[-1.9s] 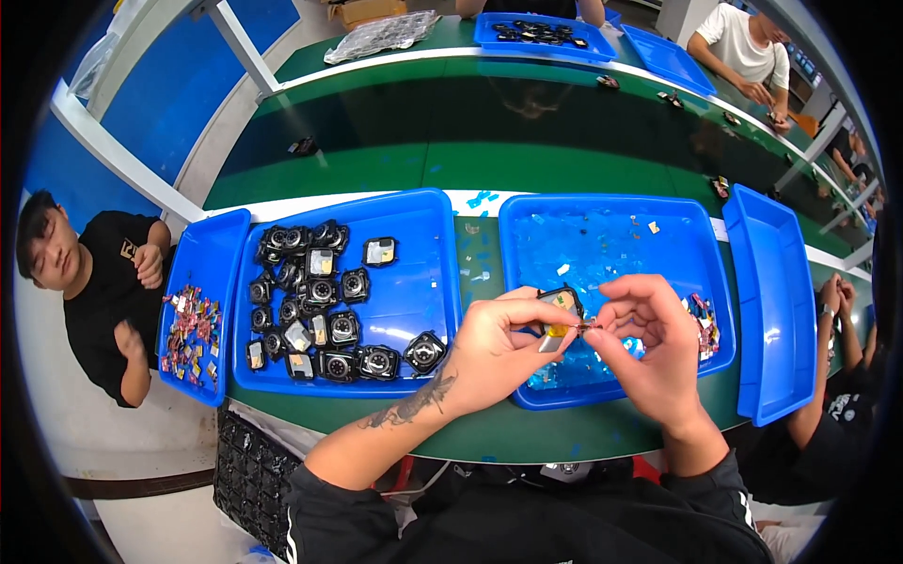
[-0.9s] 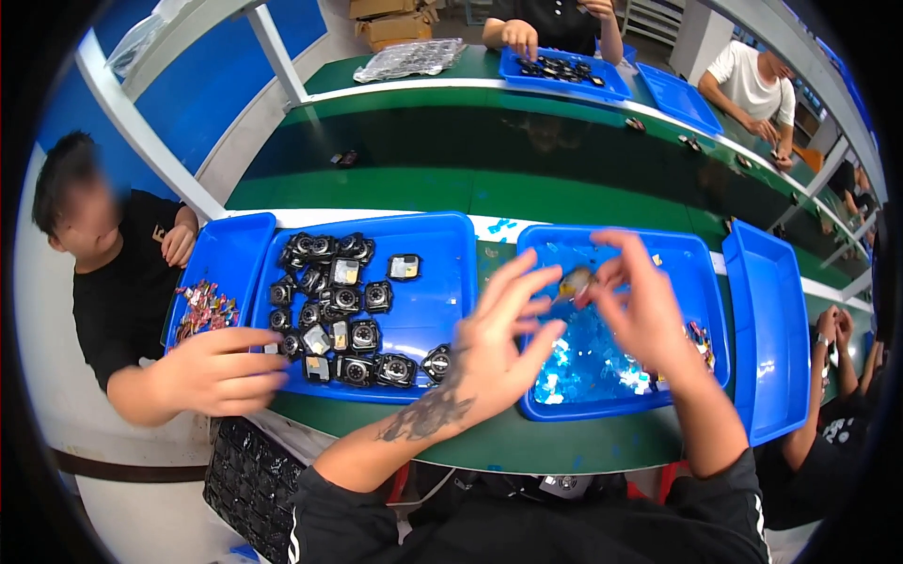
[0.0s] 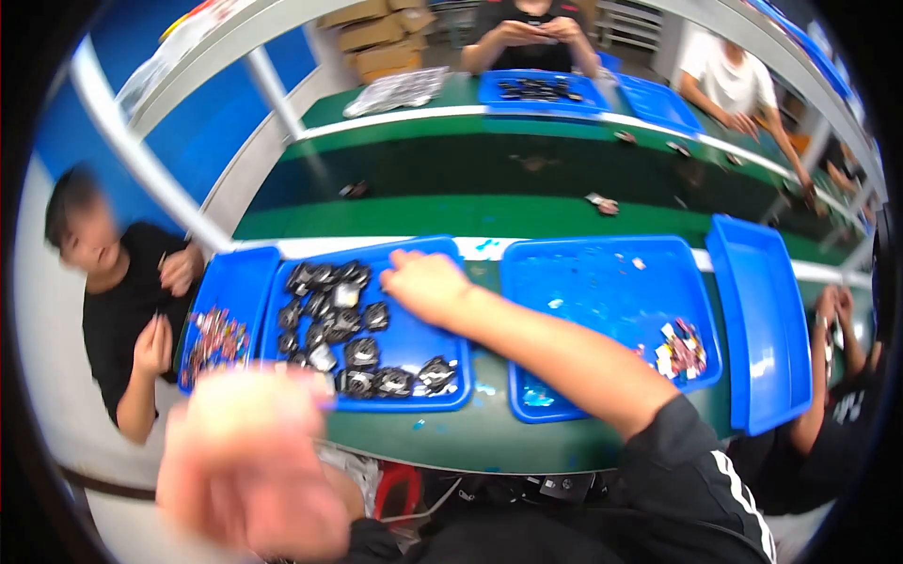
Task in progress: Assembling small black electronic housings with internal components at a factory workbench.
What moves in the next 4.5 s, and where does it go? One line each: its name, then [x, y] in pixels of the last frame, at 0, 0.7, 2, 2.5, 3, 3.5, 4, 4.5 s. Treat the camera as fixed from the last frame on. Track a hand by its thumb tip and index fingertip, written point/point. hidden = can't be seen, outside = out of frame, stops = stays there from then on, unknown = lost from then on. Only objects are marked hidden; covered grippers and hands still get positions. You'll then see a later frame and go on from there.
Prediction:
black electronic housing: hidden [478, 293] [517, 314] [537, 320] [555, 322] [571, 325] [571, 327] [564, 318]
red circuit board with battery: hidden hidden [546, 313] [568, 338] [562, 353] [573, 359] [571, 358] [574, 350]
left hand: [305, 497]/[264, 407] [499, 279]/[503, 279] [541, 321]/[542, 321] [545, 320]/[551, 295] [552, 327]/[558, 305] [558, 345]/[571, 307] [556, 349]/[569, 314] [548, 328]/[555, 293]
right hand: [403, 293]/[403, 284] [702, 329]/[713, 325] [575, 334]/[576, 327] [591, 324]/[598, 313] [565, 338]/[564, 323] [573, 338]/[578, 328] [571, 340]/[573, 330] [579, 332]/[598, 326]

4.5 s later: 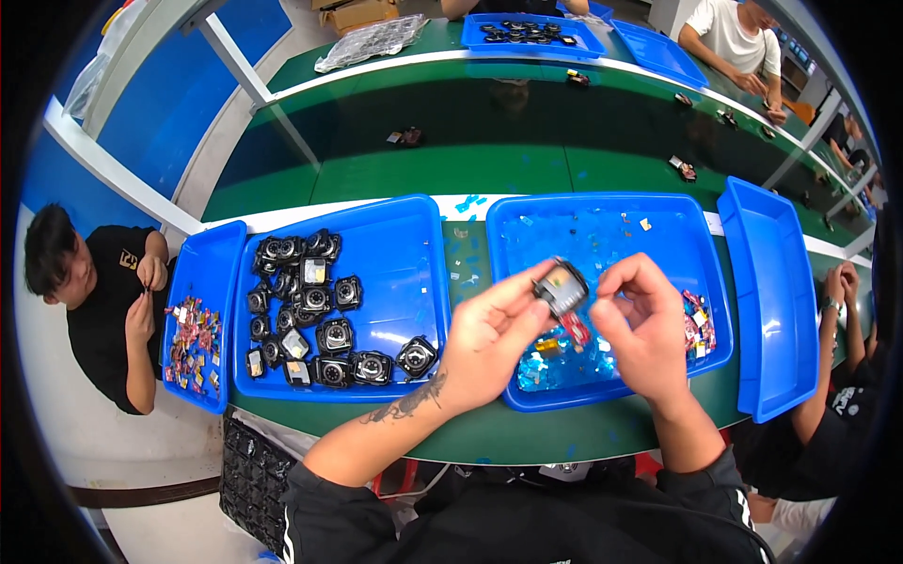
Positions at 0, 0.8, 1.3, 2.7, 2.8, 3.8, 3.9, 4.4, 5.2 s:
black electronic housing: [560, 288] [543, 301] [566, 335] [550, 298] [554, 298] [610, 156] stops
black electronic housing: [416, 357] [416, 357] [416, 357] [416, 357] [416, 357] [422, 303] [446, 286] [543, 321] [497, 297]
red circuit board with battery: [573, 329] [563, 321] [568, 321] [545, 302] [547, 300] [609, 154] stops
left hand: [542, 306]/[549, 261] [542, 323]/[553, 301] [561, 339]/[573, 337] [548, 317]/[529, 277] [553, 320]/[533, 277] [418, 320]/[422, 279] [435, 298]/[459, 268] [532, 325]/[549, 302] [499, 291]/[505, 276]
right hand: [580, 311]/[602, 305] [577, 322]/[580, 308] [582, 329]/[583, 309] [569, 317]/[581, 268] [569, 316]/[578, 266] [615, 122]/[620, 116] [586, 138]/[580, 131] [558, 322]/[565, 297] [649, 361]/[659, 356]

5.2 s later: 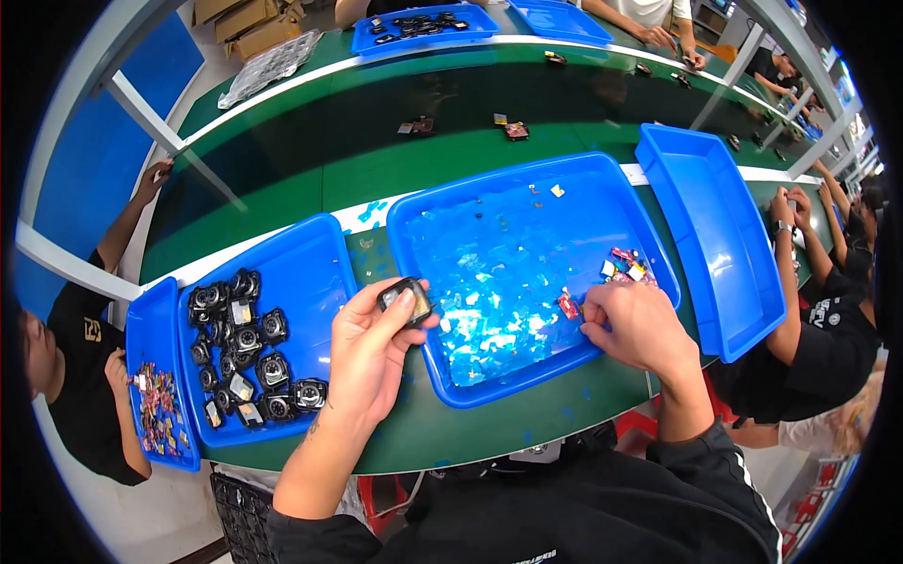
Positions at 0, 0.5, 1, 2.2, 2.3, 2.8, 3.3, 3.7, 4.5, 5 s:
black electronic housing: [405, 302] [433, 308] [439, 322] [432, 305] [426, 299] [421, 314] [417, 304] [457, 308] [465, 304] [469, 307]
red circuit board with battery: [569, 306] [508, 356] [487, 346] [493, 327] [511, 340] [469, 350] [471, 368] [467, 350] [477, 354] [474, 353]
left hand: [406, 295]/[411, 278] [466, 334]/[476, 326] [486, 362]/[479, 347] [456, 325]/[439, 278] [446, 317]/[420, 272] [435, 311]/[415, 293] [421, 301]/[414, 276] [461, 331]/[461, 288] stops
right hand: [591, 327]/[601, 320] [555, 332]/[545, 333] [489, 329]/[490, 328] [509, 290]/[507, 290] [515, 292]/[510, 290] [478, 346]/[469, 335] [472, 350]/[463, 332] [478, 325]/[481, 314] [477, 320]/[480, 312] [474, 324]/[498, 302]

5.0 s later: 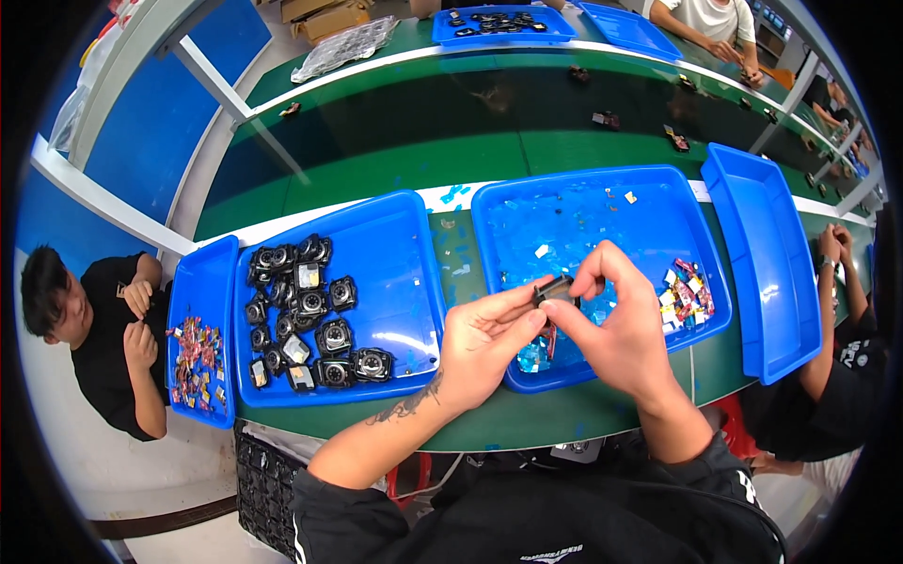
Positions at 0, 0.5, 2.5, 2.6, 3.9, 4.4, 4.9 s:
black electronic housing: [555, 292] [529, 283] [546, 145] [542, 147] [557, 143] stops
black electronic housing: [341, 292] [341, 292] hidden hidden [478, 275] [509, 300] [493, 306]
red circuit board with battery: [550, 338] [550, 316] [539, 140] [536, 143] [554, 141] stops
red circuit board with battery: hidden hidden hidden hidden [669, 266] [566, 316] [557, 311]
left hand: [542, 321]/[547, 279] [530, 317]/[552, 288] [353, 296]/[352, 277] [352, 297]/[350, 275] [510, 285]/[509, 251] [557, 326]/[556, 310] [543, 303]/[539, 296]
right hand: [553, 311]/[579, 292] [571, 318]/[575, 303] [539, 147]/[547, 123] [539, 150]/[547, 124] [695, 244]/[690, 244] [575, 307]/[574, 307] [575, 306]/[566, 269]

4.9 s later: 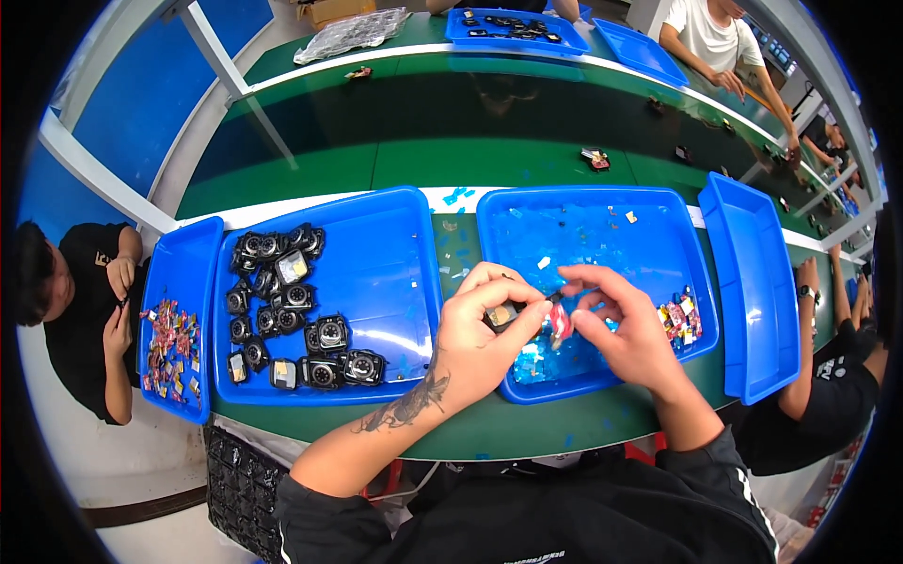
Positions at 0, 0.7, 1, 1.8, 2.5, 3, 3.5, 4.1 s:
black electronic housing: [501, 314] [523, 293] [529, 289] [562, 292] [566, 306] [559, 287] [552, 314] [551, 287]
red circuit board with battery: [559, 323] [538, 326] [556, 327] [560, 332] [558, 343] [574, 326] [563, 331] [555, 309]
left hand: [545, 314]/[542, 306] [522, 291]/[507, 271] [527, 291]/[520, 268] [549, 317]/[555, 276] [549, 327]/[556, 287] [542, 319]/[564, 291] [546, 335]/[558, 317] [546, 324]/[559, 281]
right hand: [575, 319]/[568, 281] [547, 326]/[543, 318] [561, 331]/[551, 308] [568, 312]/[575, 306] [576, 315]/[594, 312] [580, 329]/[586, 316] [580, 331]/[585, 320] [568, 311]/[587, 295]

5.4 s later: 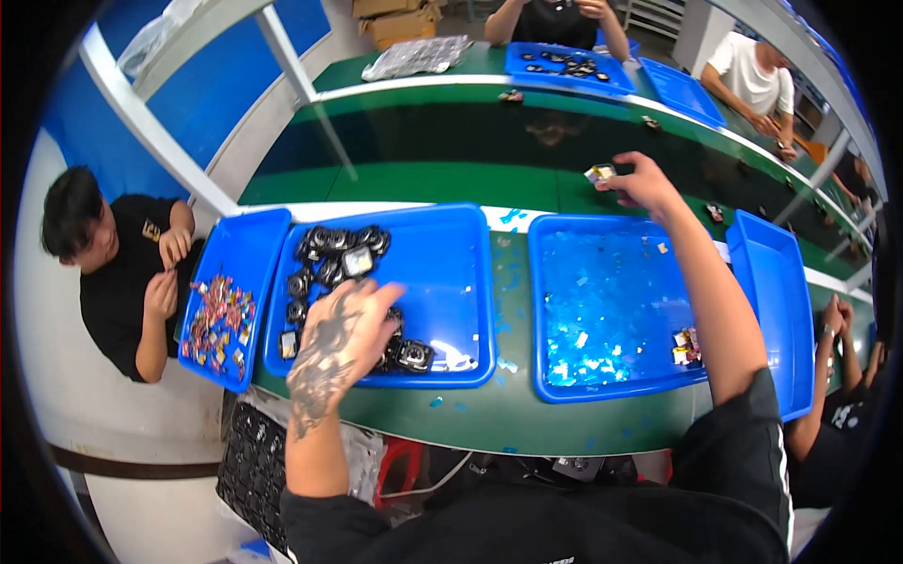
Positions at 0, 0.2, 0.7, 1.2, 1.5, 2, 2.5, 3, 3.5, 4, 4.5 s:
black electronic housing: [604, 176] [609, 187] [646, 187] stops
black electronic housing: [391, 321] [395, 325] [427, 280] [536, 282] [537, 281] [571, 302] [559, 302] [572, 306] [585, 297] [585, 297] [588, 305]
red circuit board with battery: [598, 175] [603, 184] [644, 184] stops
red circuit board with battery: hidden hidden hidden [693, 345] [680, 312] [586, 343] [588, 329] [597, 335] [582, 331] [581, 336] [577, 343]
left hand: [399, 328]/[407, 294] [382, 341]/[399, 308] [404, 294]/[411, 274] [533, 285]/[538, 270] [536, 292]/[549, 256] [600, 356]/[594, 338] [580, 340]/[577, 331] [587, 339]/[595, 333] [574, 323]/[586, 282] [575, 327]/[588, 283] [575, 331]/[588, 291]
right hand: [604, 193]/[616, 164] [606, 191]/[618, 168] [738, 208]/[738, 199] [702, 338]/[708, 328] [706, 312]/[713, 301] [607, 325]/[614, 319] [599, 341]/[602, 337] [603, 333]/[603, 318] [592, 316]/[594, 303] [589, 318]/[595, 314] [597, 317]/[612, 319]

